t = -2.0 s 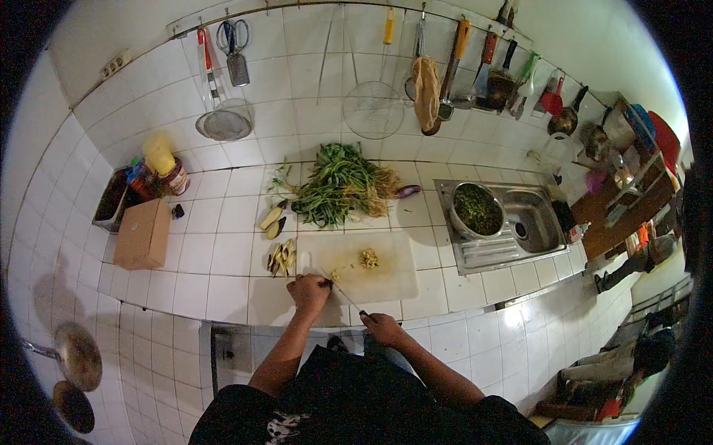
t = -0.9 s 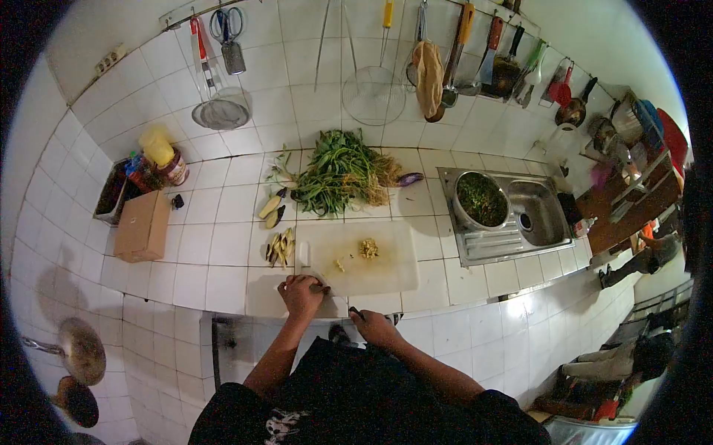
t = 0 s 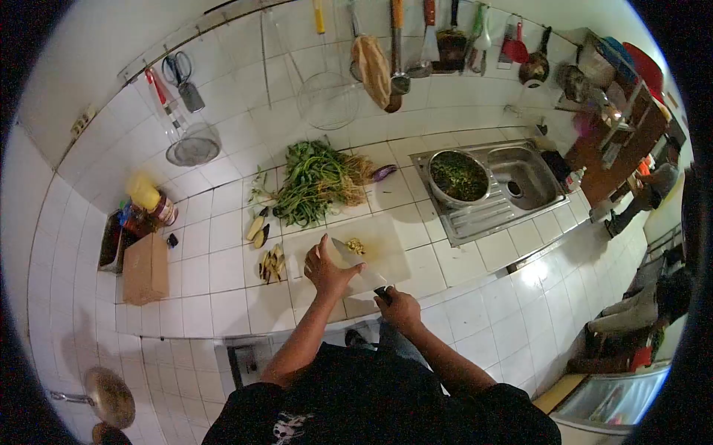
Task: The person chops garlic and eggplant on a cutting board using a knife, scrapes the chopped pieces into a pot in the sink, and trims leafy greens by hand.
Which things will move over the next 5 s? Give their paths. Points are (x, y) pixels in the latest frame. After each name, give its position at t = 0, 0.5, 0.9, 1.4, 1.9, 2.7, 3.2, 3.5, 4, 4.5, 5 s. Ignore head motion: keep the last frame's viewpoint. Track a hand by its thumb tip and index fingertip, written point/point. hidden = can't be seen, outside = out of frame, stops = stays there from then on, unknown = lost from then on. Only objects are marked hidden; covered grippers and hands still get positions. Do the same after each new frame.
black-handled kitchen knife: (369, 274) (373, 287) (367, 276) (380, 292) (407, 294) (388, 269) (386, 261) (390, 263) (365, 284) stops
bunch of eggplant strips: hidden hidden hidden hidden hidden (267, 263) (265, 262) (268, 261) (325, 276) stops
left hand: (361, 267)/(325, 237) (348, 244)/(330, 227) (312, 265)/(306, 266) (346, 248)/(341, 244) (348, 243)/(346, 237) (273, 274)/(269, 273) (281, 270)/(277, 268) (283, 267)/(279, 267) (328, 283)/(324, 273) stops
right hand: (377, 297)/(388, 298) (384, 310)/(394, 313) (373, 294)/(383, 301) (379, 306)/(385, 315) (405, 306)/(403, 318) (391, 284)/(393, 295) (391, 276)/(396, 288) (395, 279)/(399, 290) (383, 300)/(392, 306) (377, 297)/(389, 306) (371, 294)/(383, 299)

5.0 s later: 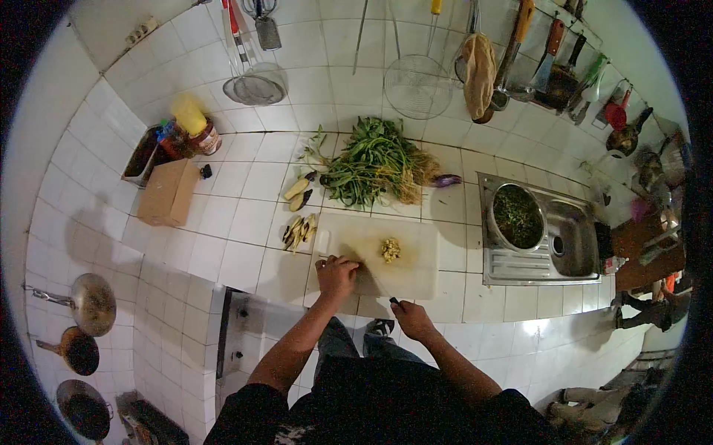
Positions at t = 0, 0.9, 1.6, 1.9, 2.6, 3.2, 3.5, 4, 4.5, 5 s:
black-handled kitchen knife: (384, 289) (382, 291) (380, 290) (384, 291) (380, 298) (384, 298) (374, 303) (402, 286) (414, 287) (423, 293)
left hand: (352, 272)/(355, 265) (351, 273)/(350, 267) (348, 273)/(341, 264) (348, 275)/(346, 269) (349, 275)/(349, 271) (352, 291)/(346, 278) (350, 292)/(342, 282) (355, 292)/(345, 282) (405, 261)/(381, 226) (392, 241)/(385, 234)
right hand: (390, 305)/(398, 313) (391, 309)/(399, 313) (388, 308)/(396, 314) (394, 306)/(400, 315) (392, 311)/(400, 321) (395, 312)/(401, 323) (388, 316)/(393, 325) (405, 305)/(411, 306) (420, 316)/(429, 318) (429, 324)/(437, 325)

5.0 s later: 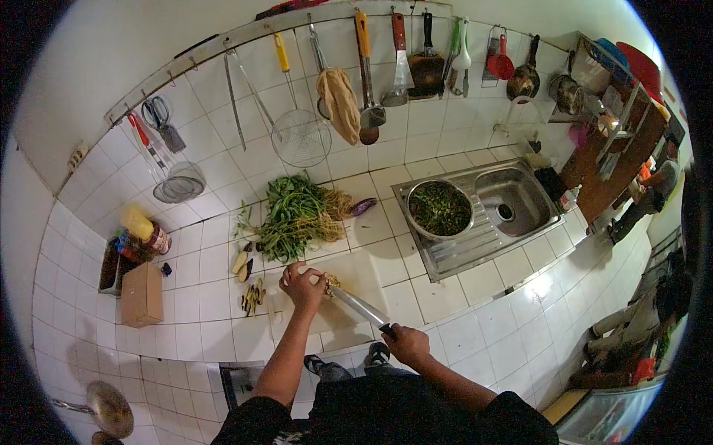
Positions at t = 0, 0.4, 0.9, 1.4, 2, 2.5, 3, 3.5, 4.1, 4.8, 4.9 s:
black-handled kitchen knife: (368, 311) (381, 296) (376, 273) (406, 274) (391, 258) (446, 224) (442, 230) (414, 253) (444, 217) (389, 255) (375, 268)
white plastic cutting board: (326, 296) (326, 296) (326, 292) (337, 289) (360, 234) (382, 221) (374, 224) (325, 262) (305, 274) (341, 259) (348, 249)
pile of diced eggplant: (332, 285) (332, 285) (332, 285) (351, 278) (378, 219) (450, 209) (448, 215) (448, 215) hidden hidden hidden
left hand: (325, 278)/(317, 274) (294, 310)/(279, 300) (290, 323)/(273, 316) (294, 310)/(291, 311) (319, 259)/(315, 256) (346, 237)/(343, 236) (335, 241)/(332, 244) (280, 297)/(276, 288) (265, 311)/(261, 308) (297, 292)/(290, 294) (303, 284)/(296, 286)
right hand: (384, 336)/(395, 334) (393, 324)/(403, 327) (384, 299)/(391, 300) (408, 292)/(414, 300) (400, 277)/(409, 290) (448, 241)/(447, 257) (447, 245)/(451, 257) (428, 271)/(436, 276) (444, 225)/(449, 235) (403, 288)/(410, 291) (396, 297)/(401, 298)

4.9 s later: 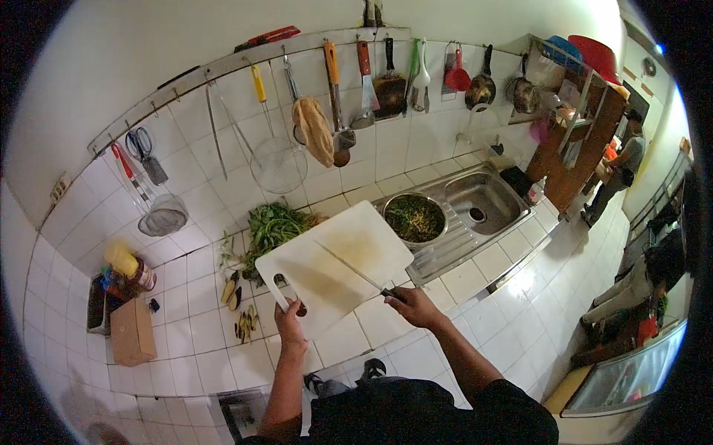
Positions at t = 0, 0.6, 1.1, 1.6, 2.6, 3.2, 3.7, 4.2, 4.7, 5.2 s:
black-handled kitchen knife: (363, 276) (434, 217) (422, 224) (419, 214) (326, 287) (321, 290) (326, 290) (330, 294) (328, 327) (313, 331)
white plastic cutting board: (334, 265) (364, 225) (366, 223) (354, 232) (318, 309) stops
dark-skinned eggplant slice: hidden hidden hidden hidden hidden (236, 322) (235, 329) (249, 316) (288, 309) (286, 313)
left hand: (297, 300)/(290, 303) (340, 242)/(337, 242) (339, 247)/(334, 243) (325, 262)/(320, 261) (246, 334)/(235, 327) (238, 322)/(234, 320) (236, 329)/(231, 327) (250, 319)/(249, 317) (291, 315)/(289, 306) (288, 316)/(284, 307)
right hand: (387, 300)/(391, 301) (444, 222)/(439, 238) (430, 243)/(433, 242) (429, 244)/(435, 241) (341, 308)/(345, 304) (331, 311)/(336, 305) (334, 310)/(340, 307) (334, 314)/(339, 313) (331, 340)/(335, 345) (323, 345)/(330, 355)

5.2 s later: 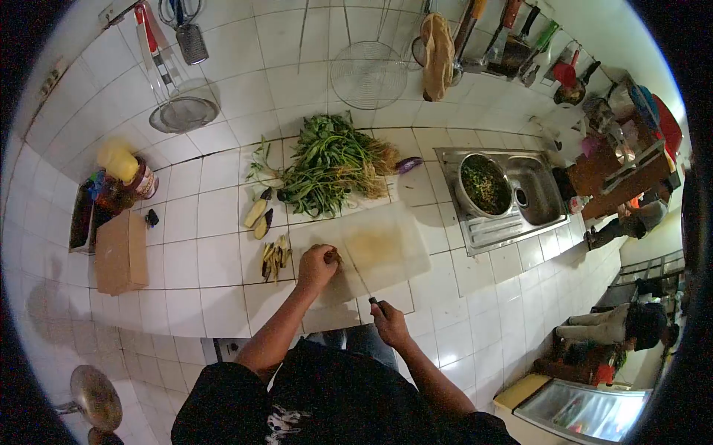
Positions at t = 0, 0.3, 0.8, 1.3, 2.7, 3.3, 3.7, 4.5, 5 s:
black-handled kitchen knife: (363, 284) (357, 280) (360, 280) (358, 278) (361, 284) (371, 283) (395, 291) (409, 288) (408, 288)
dark-skinned eggplant slice: (333, 256) (332, 258) (335, 258) (335, 260) (340, 264) (323, 256) (363, 263) (371, 260) (373, 260)
left hand: (334, 260)/(331, 247) (334, 261)/(332, 253) (336, 261)/(333, 254) (336, 262)/(334, 258) (341, 268)/(338, 260) (332, 257)/(329, 250) (366, 270)/(364, 262) (373, 262)/(372, 259) (376, 263)/(374, 258)
right hand: (374, 304)/(376, 314) (372, 302)/(374, 312) (377, 300)/(383, 306) (367, 296)/(371, 298) (368, 298)/(375, 302) (385, 312)/(395, 312) (409, 317)/(417, 312) (421, 307)/(423, 314) (421, 304)/(425, 310)

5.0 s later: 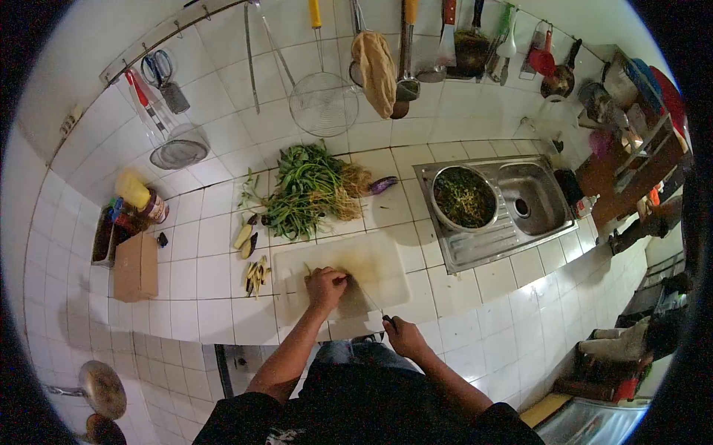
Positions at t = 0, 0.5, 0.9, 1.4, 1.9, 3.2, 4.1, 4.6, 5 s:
right hand: (386, 322)/(393, 329) (383, 318)/(391, 324) (384, 323)/(391, 329) (381, 324)/(390, 330) (381, 326)/(388, 330) (378, 320)/(386, 326) (375, 318)/(382, 322) (370, 316)/(378, 320) (373, 322)/(380, 324)

